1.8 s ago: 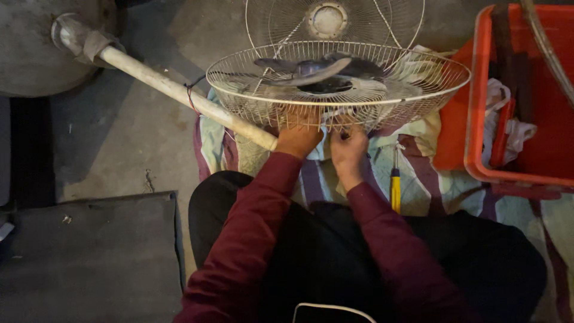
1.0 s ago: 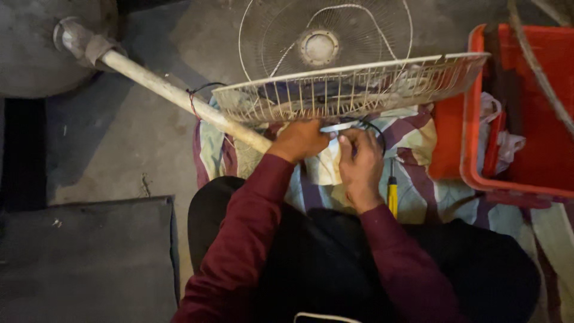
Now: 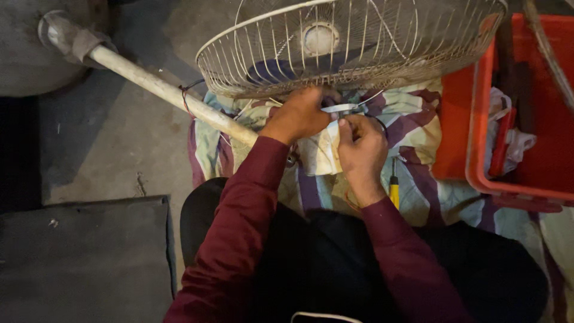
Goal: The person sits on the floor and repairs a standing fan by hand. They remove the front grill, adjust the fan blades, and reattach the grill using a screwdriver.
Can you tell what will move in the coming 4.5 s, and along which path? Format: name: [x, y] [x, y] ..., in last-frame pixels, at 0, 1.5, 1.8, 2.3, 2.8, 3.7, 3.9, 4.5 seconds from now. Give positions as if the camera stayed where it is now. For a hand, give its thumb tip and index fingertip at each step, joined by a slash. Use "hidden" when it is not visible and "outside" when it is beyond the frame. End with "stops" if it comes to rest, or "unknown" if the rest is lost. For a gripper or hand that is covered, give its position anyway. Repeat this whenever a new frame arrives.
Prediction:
fan head with white motor, wire grill and blue blades: [339, 74] [339, 75] [339, 77] [340, 97] [341, 110] [340, 115] [338, 116] [336, 112]
yellow-handled screwdriver: [394, 187] [394, 187] [394, 187] [401, 196] [406, 204] [416, 164] [424, 155] [428, 134]
left hand: [334, 115]/[337, 96] [336, 122]/[338, 104] [336, 125]/[338, 106] [328, 136]/[326, 134] [329, 133]/[326, 127] [330, 143]/[327, 133] [330, 140]/[326, 132] [329, 137]/[324, 127]
right hand: [343, 120]/[348, 120] [338, 123]/[343, 124] [339, 128]/[341, 126] [355, 141]/[361, 137] [393, 177]/[413, 164] [413, 168]/[415, 151] [423, 156]/[430, 144] [426, 146]/[449, 133]

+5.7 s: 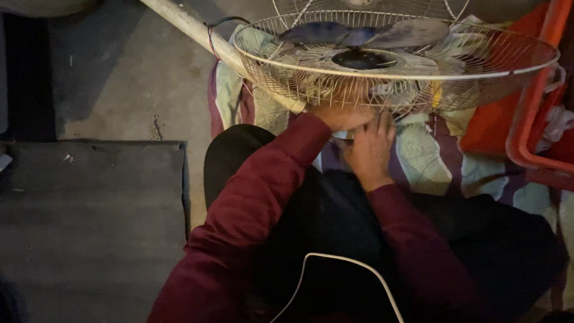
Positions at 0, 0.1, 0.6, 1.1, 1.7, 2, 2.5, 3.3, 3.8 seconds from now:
fan head with white motor, wire grill and blue blades: [375, 70] [376, 64] [374, 45] [377, 48] [374, 52] [373, 50] [374, 46] [374, 54] [376, 49]
left hand: [376, 112]/[370, 117] [369, 105]/[365, 105] [372, 73]/[363, 76] [351, 96]/[338, 87] [350, 100]/[338, 93] [349, 97]/[337, 88] [347, 99]/[335, 90] [358, 107]/[345, 97] [366, 102]/[357, 93]
right hand: [334, 141]/[358, 117] [340, 137]/[365, 108] [370, 118]/[403, 95] [362, 143]/[367, 134] [382, 136]/[379, 129] [377, 131]/[376, 123] [356, 144]/[356, 132] [378, 128]/[378, 122] [384, 126]/[383, 122]

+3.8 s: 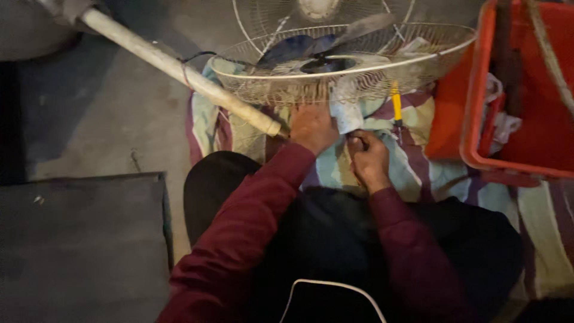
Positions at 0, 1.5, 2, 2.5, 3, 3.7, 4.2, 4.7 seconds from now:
fan stand with white telescopic pole and round base: [163, 61] [163, 61] [163, 61] [163, 61] [163, 61] [163, 61] [163, 61] [152, 69]
left hand: [335, 121]/[326, 113] [355, 131]/[360, 117] [341, 127]/[357, 128] [351, 129]/[357, 132] [352, 145]/[353, 149] [351, 150]/[345, 155] [348, 166]/[330, 160] [270, 129]/[267, 126]
right hand: [355, 142]/[354, 138] [363, 130]/[361, 123] [365, 139]/[357, 120] [357, 149]/[359, 138] [362, 152]/[364, 146] [363, 144]/[364, 137] [358, 133]/[365, 122] [311, 124]/[353, 92]

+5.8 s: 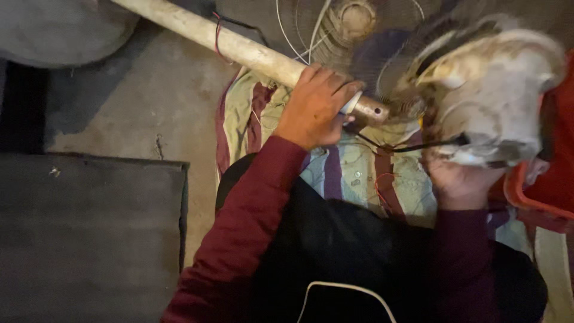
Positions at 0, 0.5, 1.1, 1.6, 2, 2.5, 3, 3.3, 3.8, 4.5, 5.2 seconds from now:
fan head with white motor, wire grill and blue blades: [466, 58] [452, 63] [447, 60] [445, 56] [441, 58] outside stops
fan stand with white telescopic pole and round base: [206, 33] [177, 58] [184, 56] [182, 57] [182, 57] [186, 56] [183, 37] [198, 52] [202, 67] [212, 62] [174, 61]
left hand: [349, 120]/[363, 85] [369, 95]/[386, 73] [365, 95]/[387, 68] [360, 91]/[380, 62] [356, 91]/[378, 67] [361, 95]/[375, 64] [332, 79]/[350, 46] [334, 94]/[351, 66] [352, 111]/[364, 86] [351, 107]/[364, 85] [369, 108]/[367, 86]
right hand: [518, 137]/[468, 120] [504, 146]/[434, 118] [497, 125]/[446, 102] [501, 127]/[448, 91] [490, 117]/[457, 98] [365, 109]/[389, 66] [504, 114]/[527, 91] [514, 133]/[537, 108] [370, 128]/[393, 100] [371, 113]/[385, 101] [378, 113]/[387, 68]

